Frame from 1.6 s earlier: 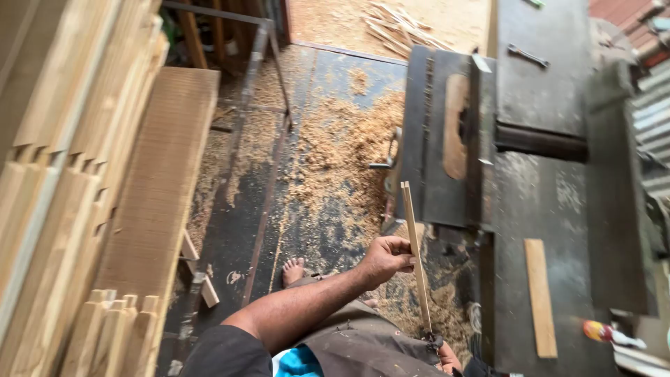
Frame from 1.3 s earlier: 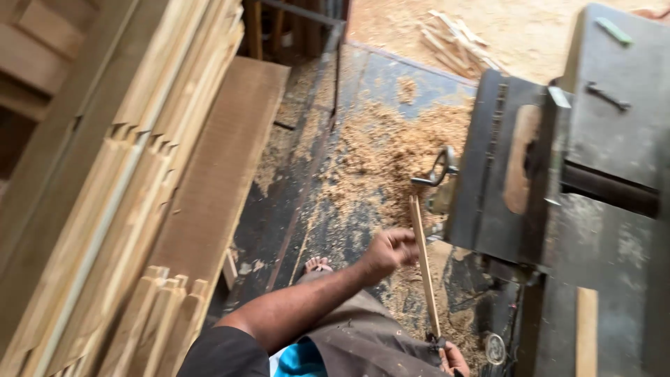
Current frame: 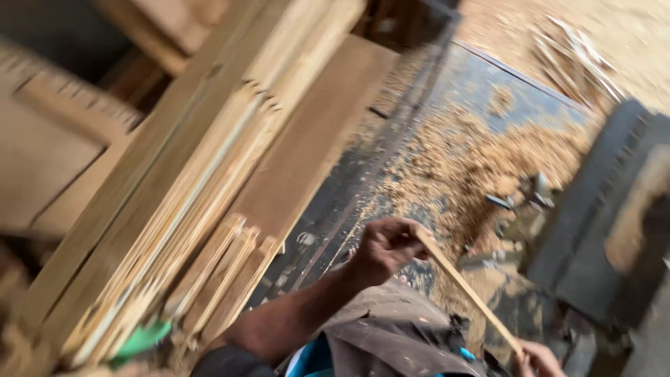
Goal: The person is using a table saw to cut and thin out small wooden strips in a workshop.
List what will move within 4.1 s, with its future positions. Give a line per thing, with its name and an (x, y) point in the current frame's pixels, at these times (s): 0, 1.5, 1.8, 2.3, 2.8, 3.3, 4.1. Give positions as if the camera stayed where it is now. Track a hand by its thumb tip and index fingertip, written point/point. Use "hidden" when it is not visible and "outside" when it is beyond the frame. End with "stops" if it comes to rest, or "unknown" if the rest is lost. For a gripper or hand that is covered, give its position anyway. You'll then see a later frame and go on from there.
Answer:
long thin wooden strip: (471, 294) (394, 268) (395, 267) (389, 268) (397, 268) (425, 267) (456, 289)
left hand: (418, 242)/(425, 237) (314, 308)/(311, 289) (313, 300)/(313, 282) (309, 280)/(312, 276) (321, 256)/(325, 254) (352, 243)/(353, 238) (401, 226)/(412, 226)
right hand: (519, 355)/(516, 342) (459, 245)/(470, 243) (459, 248)/(470, 244) (463, 260)/(464, 254) (471, 289)/(466, 278) (497, 302)/(491, 290) (507, 358)/(504, 346)

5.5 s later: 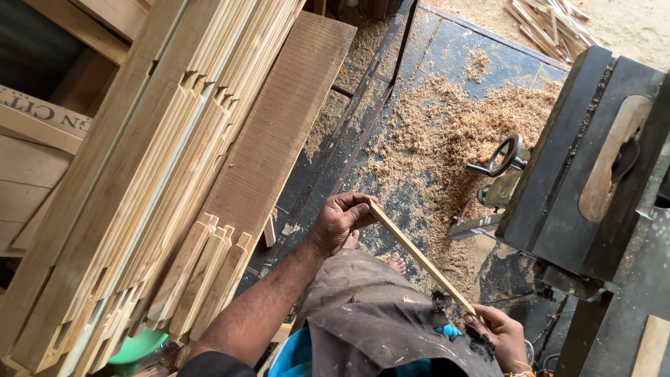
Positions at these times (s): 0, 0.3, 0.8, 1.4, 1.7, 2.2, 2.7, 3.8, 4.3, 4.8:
long thin wooden strip: (425, 263) (438, 258) (439, 257) (436, 260) (438, 262) (431, 254) stops
left hand: (366, 205)/(375, 203) (367, 204)/(376, 202) (367, 204)/(373, 204) (364, 204)/(369, 205) (361, 201)/(368, 203) (359, 197)/(367, 195) (359, 202)/(365, 194) (362, 203)/(365, 198) (367, 200)/(369, 197) (368, 199)/(370, 195)
right hand: (471, 319)/(470, 307) (496, 311)/(496, 301) (500, 312)/(503, 300) (495, 315)/(498, 303) (501, 324)/(505, 305) (505, 331)/(503, 306) (500, 318)/(502, 301) (504, 314)/(508, 302) stops

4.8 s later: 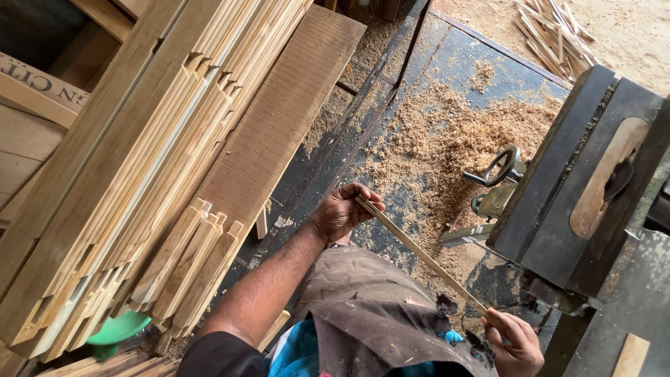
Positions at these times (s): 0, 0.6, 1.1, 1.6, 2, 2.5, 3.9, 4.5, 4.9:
long thin wooden strip: (425, 258) (417, 261) (422, 233) (475, 187) (484, 169) (502, 157) (558, 197) (536, 294) (558, 278)
left hand: (365, 198)/(367, 194) (376, 188)/(380, 186) (429, 185)/(438, 191) (480, 158)/(487, 165) (485, 137)/(490, 143) (509, 125)/(513, 132) (563, 153)/(572, 163) (590, 265)/(576, 270) (587, 266)/(575, 267)
right hand: (489, 323)/(494, 312) (474, 336)/(460, 321) (433, 309)/(437, 298) (539, 302)/(530, 300) (519, 299)/(512, 298) (528, 305)/(519, 300) (514, 294)/(521, 302) (504, 356)/(494, 355) (511, 332)/(498, 338)

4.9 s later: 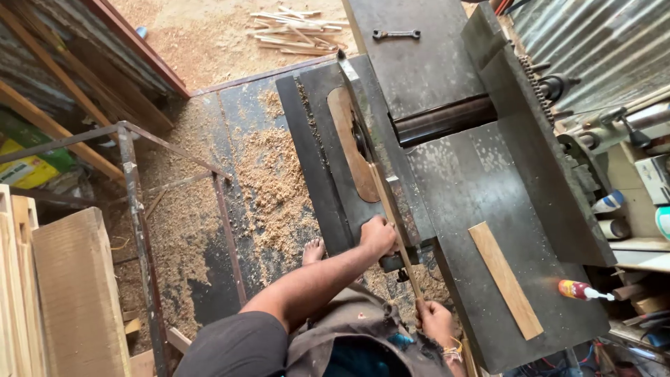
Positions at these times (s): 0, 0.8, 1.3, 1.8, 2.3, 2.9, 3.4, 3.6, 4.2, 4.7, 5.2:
long thin wooden strip: (399, 239) (392, 222) (388, 214) (389, 213) (401, 242) (380, 242) (395, 257) (402, 259) (404, 259) (406, 255) (404, 244)
flat wide wooden slat: (506, 281) (506, 281) (506, 281) (506, 281) (506, 281) (506, 281) (502, 274) (510, 268) (481, 263) (488, 274) (488, 271)
left hand: (393, 224)/(391, 230) (389, 214)/(387, 217) (386, 206)/(384, 209) (387, 206)/(385, 209) (400, 240)/(397, 241) (393, 275)/(392, 276) (404, 271)/(405, 279) (409, 268)/(415, 280) (415, 275)/(413, 279) (415, 269)/(412, 278) (415, 265)/(410, 277)
right hand: (416, 302)/(416, 314) (409, 281)/(424, 287) (407, 274)/(428, 279) (407, 272)/(425, 276) (421, 303)/(426, 313) (395, 318)/(398, 322) (502, 310)/(532, 297) (511, 306)/(527, 296) (490, 304)/(492, 294) (496, 304)/(508, 282) (426, 302)/(418, 312)

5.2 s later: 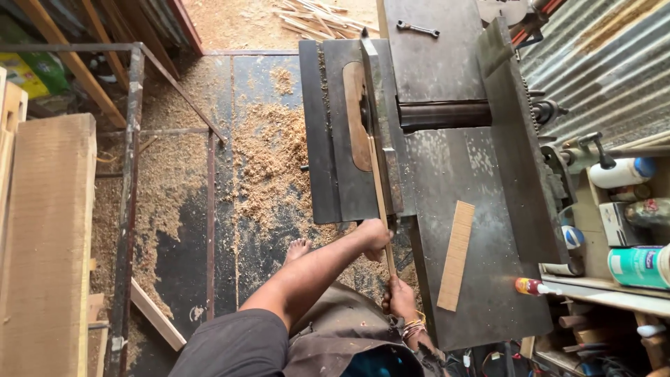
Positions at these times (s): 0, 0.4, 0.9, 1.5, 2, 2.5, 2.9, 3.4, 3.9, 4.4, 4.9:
long thin wooden strip: (383, 215) (380, 206) (377, 189) (374, 173) (371, 160) (371, 153) (369, 148) (368, 143) (368, 136) (365, 130) (363, 124)
left hand: (390, 232)/(383, 244) (382, 212)/(379, 213) (377, 192)/(373, 193) (375, 177)/(370, 178) (374, 172)/(369, 173) (372, 164)/(368, 167) (373, 161)/(368, 163) (370, 164)/(369, 166) (372, 170)/(368, 170) (370, 164)/(368, 164) (368, 162)/(365, 163)
right hand: (392, 274)/(383, 283) (394, 264)/(388, 278) (390, 251)/(377, 266) (383, 242)/(383, 252) (369, 223)/(373, 204) (368, 219)/(365, 199) (364, 218)/(363, 197) (361, 218)/(364, 195) (363, 217)/(366, 206) (366, 211)/(367, 206) (363, 202)/(364, 200)

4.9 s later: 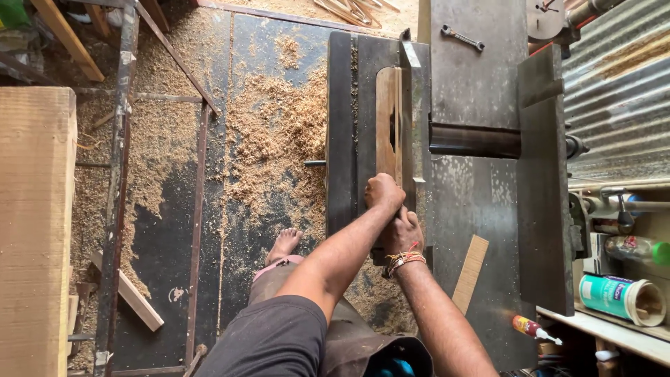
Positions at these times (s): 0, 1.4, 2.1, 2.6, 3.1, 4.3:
long thin wooden strip: (399, 147) (400, 177) (399, 187) (399, 230) outside (393, 289)
left hand: (398, 188)/(393, 188) (397, 223)/(393, 217) (398, 235)/(395, 229) (397, 286)/(391, 278) outside (393, 293)/(403, 294)
right hand: (386, 231)/(387, 229) (383, 255)/(389, 254) (393, 260)/(401, 257) (400, 306)/(405, 306) outside (391, 347)/(382, 344)

